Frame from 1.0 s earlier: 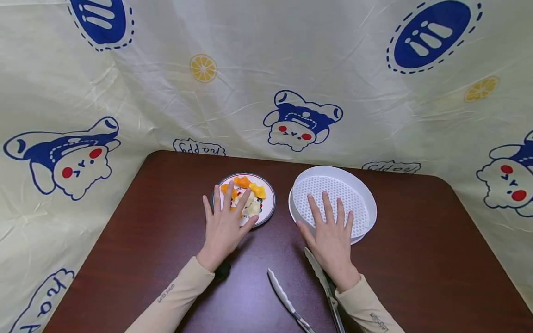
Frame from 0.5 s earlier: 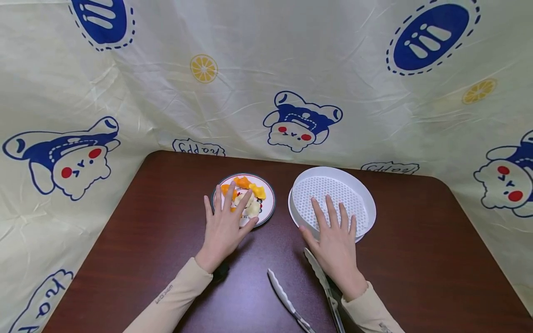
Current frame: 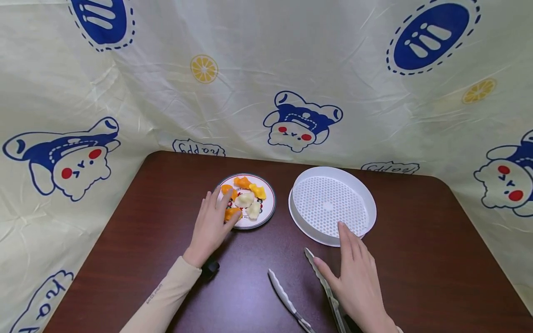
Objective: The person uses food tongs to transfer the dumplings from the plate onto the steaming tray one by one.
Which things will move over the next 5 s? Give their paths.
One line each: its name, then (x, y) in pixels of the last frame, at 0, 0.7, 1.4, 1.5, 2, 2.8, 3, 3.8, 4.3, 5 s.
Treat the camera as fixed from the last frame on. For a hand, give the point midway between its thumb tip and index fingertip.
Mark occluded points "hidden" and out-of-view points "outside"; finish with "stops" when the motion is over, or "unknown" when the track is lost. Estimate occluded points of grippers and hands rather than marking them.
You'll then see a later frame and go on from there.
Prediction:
metal tongs with white tips: (316, 310) (316, 310) (316, 310) (317, 310) (316, 308) (312, 270) (309, 258) (295, 240) (294, 236) (299, 224)
left hand: (246, 201) (227, 195) (225, 195) stops
right hand: (335, 239) (335, 284) (348, 297) (347, 297) (324, 304) (317, 263) (314, 251) (301, 234) (298, 228) (304, 221)

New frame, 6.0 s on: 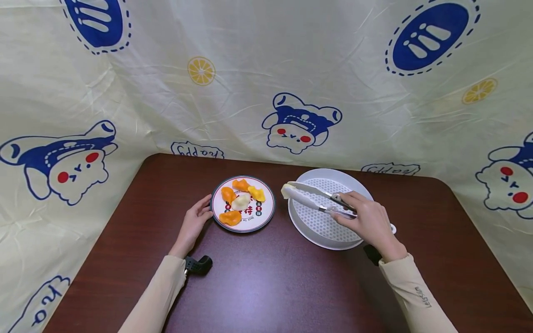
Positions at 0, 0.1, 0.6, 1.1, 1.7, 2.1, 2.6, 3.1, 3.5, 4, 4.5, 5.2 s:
metal tongs with white tips: (336, 204) (347, 204) (363, 203) (371, 204) (379, 206) (380, 206) (370, 205) (346, 206) (315, 207) (292, 205) (284, 204) (278, 202)
white dumpling: (286, 191) (296, 186) (316, 186) (325, 188) (330, 190) stops
right hand: (344, 204) (353, 203) (371, 201) (379, 202) (386, 204) (385, 204) (375, 203) (350, 203) (322, 205) (300, 204) (292, 202) (284, 200)

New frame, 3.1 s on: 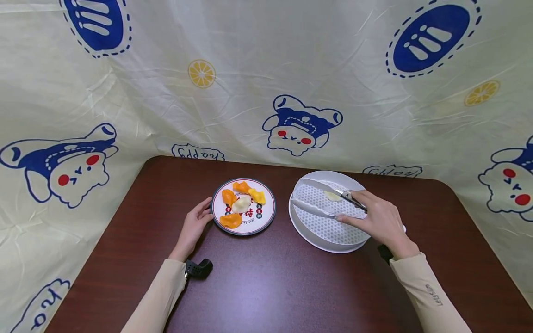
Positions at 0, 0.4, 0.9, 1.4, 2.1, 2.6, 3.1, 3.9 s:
metal tongs with white tips: (347, 208) (315, 209) (293, 208) (285, 206) (279, 204) (279, 206) (286, 205) (317, 203)
white dumpling: (242, 204) (242, 204) (242, 204) (242, 204) (242, 204) (241, 206) (246, 202) (272, 194)
right hand: (351, 205) (323, 207) (300, 206) (292, 204) (285, 202) (284, 203) (293, 203) (323, 201)

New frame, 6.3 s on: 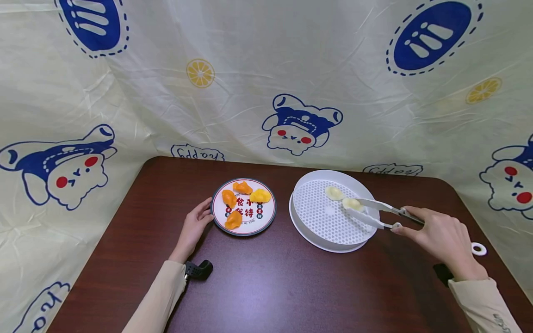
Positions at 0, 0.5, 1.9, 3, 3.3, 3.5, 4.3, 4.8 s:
metal tongs with white tips: (404, 221) (403, 220) (361, 213) (300, 204) stops
right hand: (406, 218) (404, 217) (364, 209) (307, 201) (304, 199) (304, 199) (301, 199) (305, 199)

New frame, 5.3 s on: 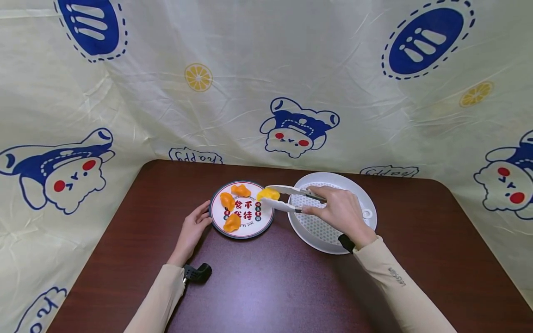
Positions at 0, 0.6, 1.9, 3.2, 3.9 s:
metal tongs with white tips: (308, 203) (328, 201) (350, 204) (351, 205) (320, 205)
yellow dumpling: (268, 194) (286, 189) (311, 189) stops
right hand: (314, 199) (334, 197) (357, 199) (357, 201) (327, 200)

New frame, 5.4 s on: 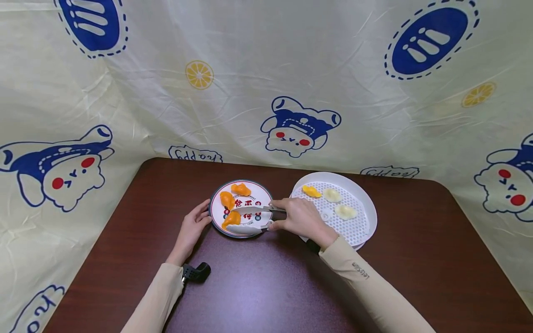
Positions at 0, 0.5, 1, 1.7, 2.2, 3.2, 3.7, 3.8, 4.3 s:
metal tongs with white tips: (272, 218) (274, 217) (286, 214) (324, 210) (344, 213) (348, 217) (344, 219) stops
orange dumpling: (232, 219) (234, 215) (246, 208) (279, 198) (297, 195) (306, 202) stops
right hand: (278, 214) (281, 214) (295, 210) (331, 206) (350, 207) (353, 212) (349, 213) (349, 213) (351, 209)

